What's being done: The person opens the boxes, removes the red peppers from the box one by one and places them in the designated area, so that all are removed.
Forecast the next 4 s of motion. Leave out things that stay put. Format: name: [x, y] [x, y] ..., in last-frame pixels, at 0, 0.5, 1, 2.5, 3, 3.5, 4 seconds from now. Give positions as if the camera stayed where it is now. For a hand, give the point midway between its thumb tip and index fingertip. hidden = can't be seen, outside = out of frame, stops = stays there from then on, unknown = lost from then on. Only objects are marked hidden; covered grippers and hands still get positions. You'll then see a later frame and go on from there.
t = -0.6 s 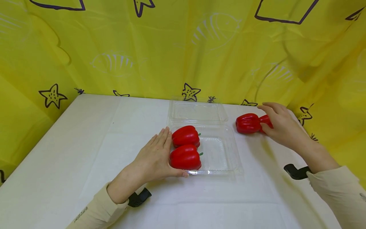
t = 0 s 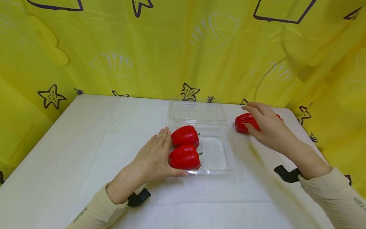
right hand: [248, 119] [232, 125] [214, 134] [185, 159] [185, 159] [190, 157] [191, 158]

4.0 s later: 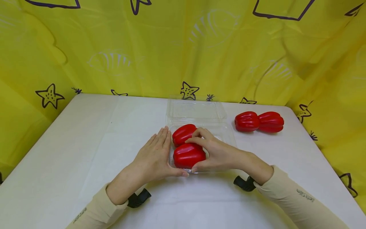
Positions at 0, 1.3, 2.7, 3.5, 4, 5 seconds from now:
red bell pepper: [189, 156] [196, 153] [215, 141] [222, 138] [229, 132] [241, 130]
right hand: [190, 158] [194, 153] [212, 140] [220, 137] [228, 132] [242, 130]

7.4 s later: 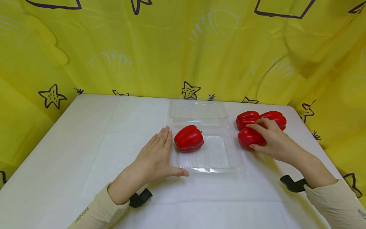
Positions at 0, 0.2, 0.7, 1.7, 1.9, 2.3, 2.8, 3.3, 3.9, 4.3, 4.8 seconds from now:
right hand: [253, 138] [254, 138] [254, 140] [237, 130] [231, 130] [222, 131] [212, 133] [203, 137] [192, 139] [190, 141] [190, 142]

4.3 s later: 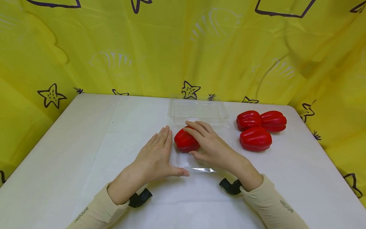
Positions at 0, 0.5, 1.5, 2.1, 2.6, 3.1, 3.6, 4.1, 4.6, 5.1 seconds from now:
red bell pepper: [189, 139] [190, 139] [196, 138] [212, 128] [218, 127] [227, 125] [240, 125] [248, 123] [261, 122] [275, 123]
right hand: [190, 141] [190, 141] [196, 140] [211, 128] [218, 128] [229, 126] [241, 125] [249, 124] [262, 122] [276, 125]

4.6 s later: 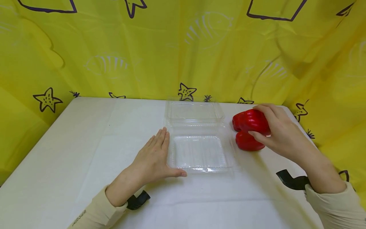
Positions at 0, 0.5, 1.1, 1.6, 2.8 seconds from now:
red bell pepper: [256, 122] [269, 123] [276, 124] [280, 127] hidden
right hand: [256, 122] [270, 124] [280, 126] [284, 128] unknown

